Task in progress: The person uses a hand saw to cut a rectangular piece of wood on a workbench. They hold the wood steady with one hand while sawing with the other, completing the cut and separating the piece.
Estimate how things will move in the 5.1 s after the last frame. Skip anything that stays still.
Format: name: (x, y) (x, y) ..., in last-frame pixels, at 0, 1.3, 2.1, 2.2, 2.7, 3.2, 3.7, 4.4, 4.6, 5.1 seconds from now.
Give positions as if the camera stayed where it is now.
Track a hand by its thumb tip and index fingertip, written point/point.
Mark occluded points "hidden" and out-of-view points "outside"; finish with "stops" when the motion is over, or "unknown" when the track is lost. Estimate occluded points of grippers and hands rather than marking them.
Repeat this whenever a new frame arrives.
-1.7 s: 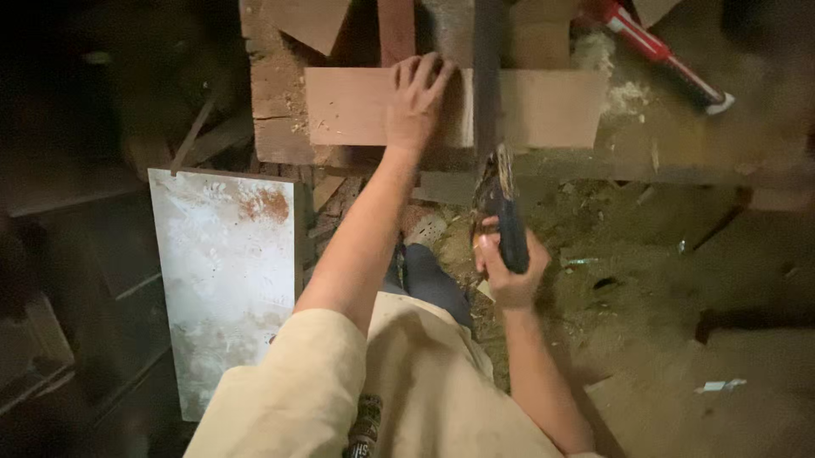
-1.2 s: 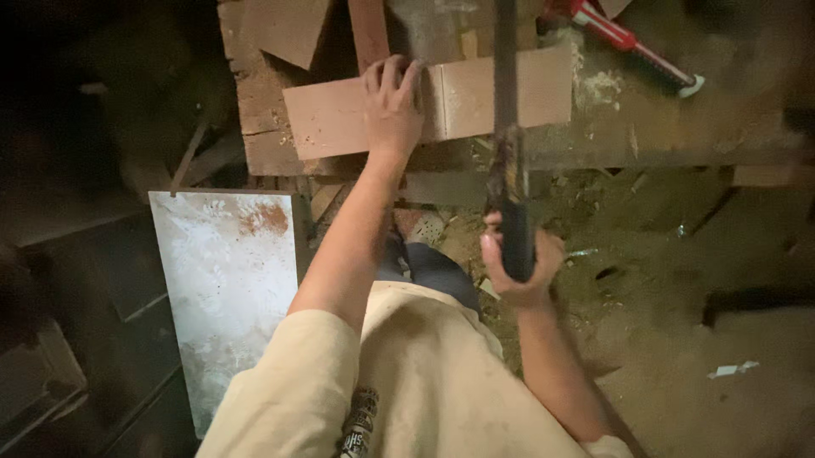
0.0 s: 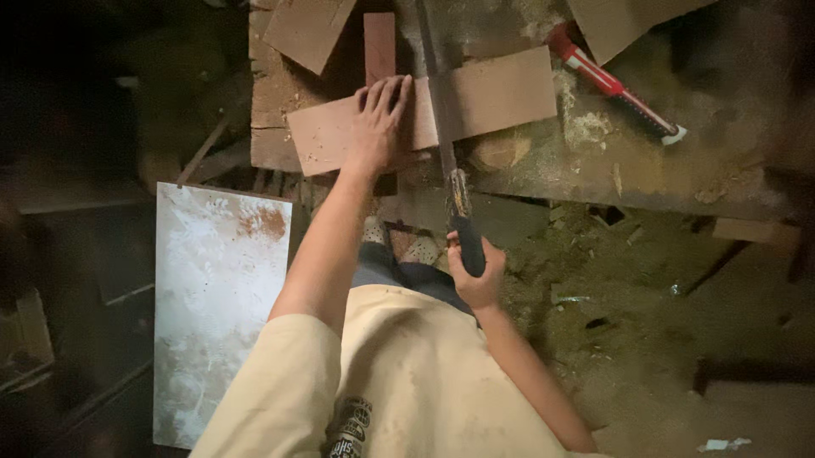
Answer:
hand saw with black handle: (444, 137) (463, 231) (453, 190) (450, 142) (465, 243) (459, 179) (455, 176) (439, 146) (454, 181) (450, 135)
left hand: (401, 146)/(405, 76) (403, 153)/(402, 78) (392, 135)/(407, 77) (389, 128)/(407, 76) (407, 146)/(404, 76) (385, 117)/(411, 65) (413, 90)/(401, 56) (409, 104)/(404, 82) (397, 112)/(406, 80) (412, 99)/(404, 68)
right hand: (455, 249)/(453, 242) (474, 354)/(478, 351) (464, 307)/(462, 296) (460, 252)/(455, 253) (478, 364)/(481, 362) (469, 280)/(467, 276) (466, 308)/(466, 304) (453, 249)/(450, 246) (466, 303)/(465, 300) (463, 252)/(460, 251)

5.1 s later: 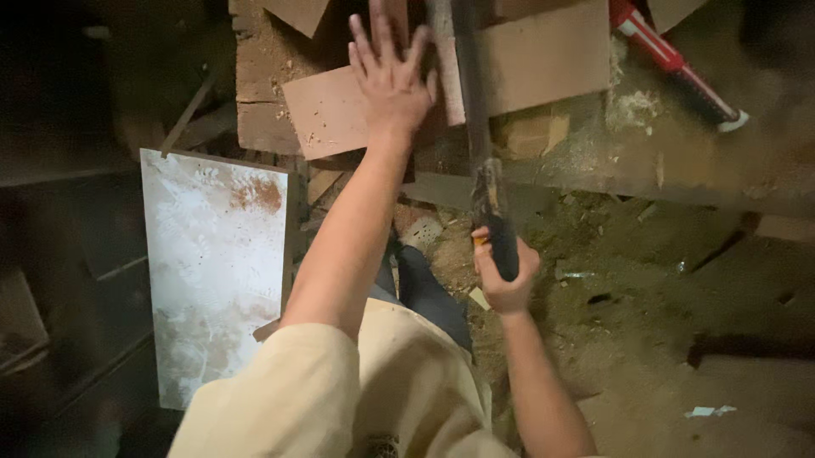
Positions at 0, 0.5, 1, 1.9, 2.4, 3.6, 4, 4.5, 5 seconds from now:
hand saw with black handle: (475, 114) (483, 219) (477, 175) (480, 218) (470, 117) (478, 220) (472, 166) (468, 136) (482, 228)
left hand: (429, 66)/(421, 26) (429, 59)/(417, 28) (426, 55)/(408, 40) (423, 61)/(406, 46) (426, 61)/(411, 40) (423, 59)/(407, 39) stops
right hand: (482, 253)/(478, 251) (494, 363)/(496, 360) (491, 325)/(490, 316) (497, 369)/(497, 367) (480, 258)/(475, 256) (491, 363)/(489, 358) (478, 303)/(474, 297) (480, 278)/(477, 274) (502, 383)/(502, 376)

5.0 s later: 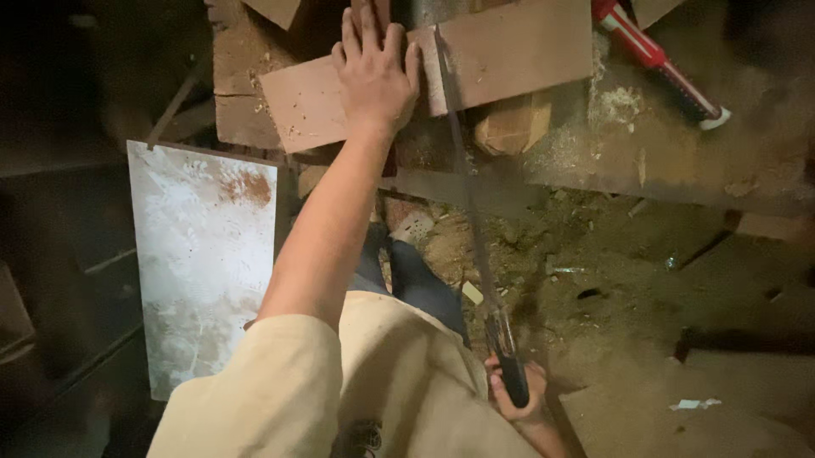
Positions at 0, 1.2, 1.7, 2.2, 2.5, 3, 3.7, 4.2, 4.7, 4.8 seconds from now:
hand saw with black handle: (472, 223) (486, 146) (498, 107) (538, 174) (561, 174) (530, 167) (569, 123) (533, 109) (501, 101) (502, 106)
rectangular light wooden plank: (428, 73) (431, 57) (430, 60) (472, 58) (477, 69) (471, 69) (465, 35) (468, 51) (458, 39) (458, 44)
left hand: (409, 46)/(393, 28) (407, 31)/(389, 15) (415, 33)/(395, 3) (450, 111)/(453, 10) (453, 120)/(460, 15) (451, 122)/(461, 22) (452, 61)/outside (439, 55)/outside (465, 104)/outside (462, 99)/outside
right hand: (491, 376)/(491, 370) (529, 302)/(522, 297) (493, 251)/(491, 241) (534, 333)/(535, 327) (531, 342)/(534, 328) (531, 303)/(531, 292) (581, 267)/(578, 260) (549, 262)/(546, 253) (515, 248)/(510, 246) (514, 248)/(510, 245)

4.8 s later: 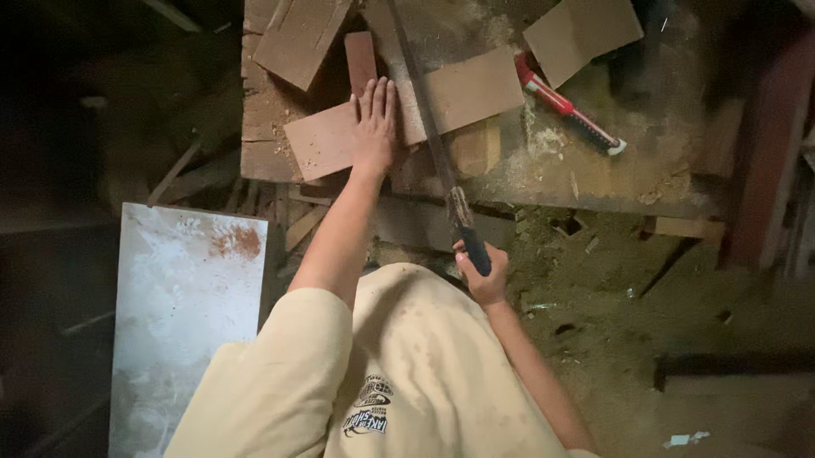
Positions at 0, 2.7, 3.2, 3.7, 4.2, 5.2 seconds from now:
hand saw with black handle: (437, 146) (461, 244) (440, 173) (447, 159) (463, 256) (451, 170)
rectangular light wooden plank: (405, 112) (412, 124) (410, 125) (420, 129) stops
left hand: (412, 150)/(385, 82) (401, 150)/(399, 95) (389, 142)/(404, 95) (394, 140)/(408, 97) (406, 147)/(406, 96) (387, 141)/(403, 97)
right hand: (460, 251)/(457, 250) (499, 353)/(490, 369) (467, 282)/(460, 296) (479, 254)/(469, 275) (513, 366)/(510, 380) (483, 262)/(475, 283)

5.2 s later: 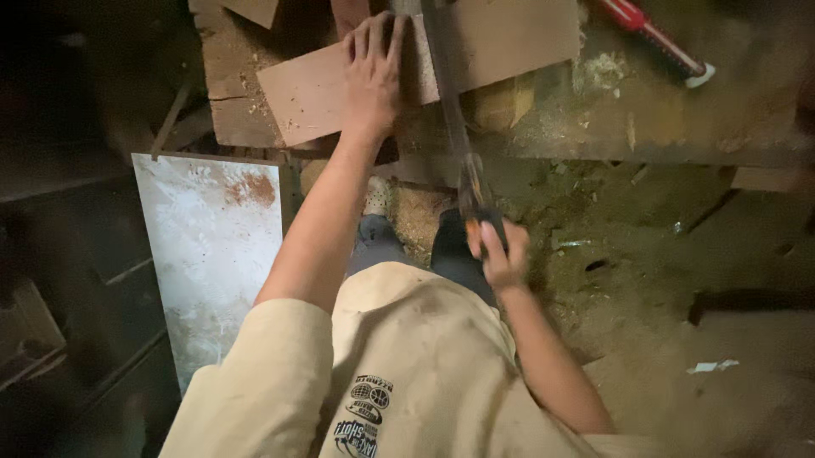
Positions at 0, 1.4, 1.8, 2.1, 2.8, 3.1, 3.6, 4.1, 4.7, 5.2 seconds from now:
hand saw with black handle: (455, 117) (441, 118) (460, 183) (440, 121) (436, 114) (450, 141) (435, 92) (446, 147) (462, 174) (469, 184)
rectangular light wooden plank: (420, 61) (406, 58) (401, 58) (403, 67) (401, 65) (406, 59) (406, 62) (404, 65) (406, 67) (401, 56)
left hand: (377, 75)/(392, 14) (374, 73)/(383, 12) (386, 97)/(379, 15) (376, 81)/(384, 19) (376, 76)/(381, 18) (393, 96)/(381, 21) (377, 78)/(382, 16) (380, 78)/(381, 16) stops
right hand: (489, 232)/(480, 254) (478, 241)/(472, 256) (499, 311)/(489, 311) (478, 246)/(468, 259) (462, 230)/(454, 242) (482, 269)/(477, 275) (461, 205)/(455, 222) (477, 275)/(469, 281) (496, 305)/(489, 319) (508, 323)/(500, 333)

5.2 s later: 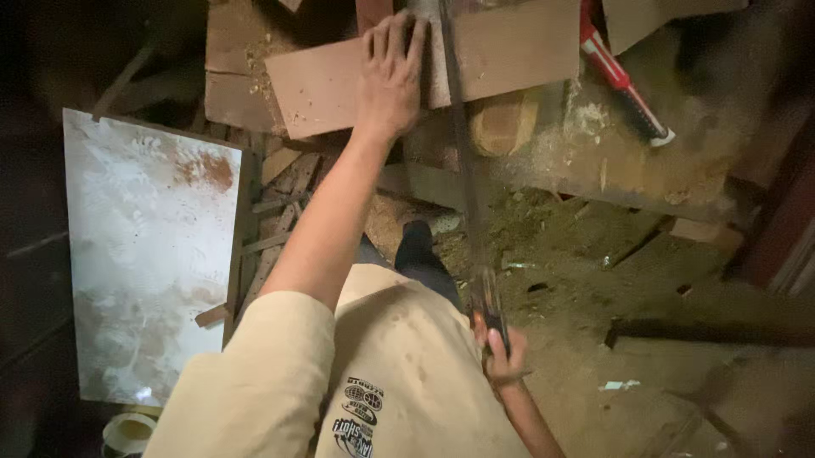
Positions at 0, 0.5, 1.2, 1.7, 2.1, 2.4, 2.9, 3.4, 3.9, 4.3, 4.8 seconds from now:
hand saw with black handle: (469, 197) (463, 122) (467, 118) (464, 169) (458, 158) (466, 175) (469, 209) (455, 119) (467, 151) (465, 176) (462, 140)
left hand: (403, 78)/(417, 19) (404, 79)/(421, 17) (422, 96)/(425, 18) (402, 80)/(416, 25) (400, 78)/(418, 19) (402, 85)/(419, 24) (399, 81)/(413, 19) (394, 77)/(417, 22) (395, 79)/(424, 19) (415, 91)/(421, 16) (390, 69)/(421, 11)
right hand: (494, 332)/(484, 341) (479, 238)/(468, 253) (481, 236)/(469, 252) (491, 296)/(475, 298) (475, 293)/(468, 300) (496, 312)/(484, 323) (488, 335)/(485, 346) (469, 232)/(461, 254) (496, 283)/(483, 294) (487, 307)/(491, 315) (481, 258)/(478, 275)

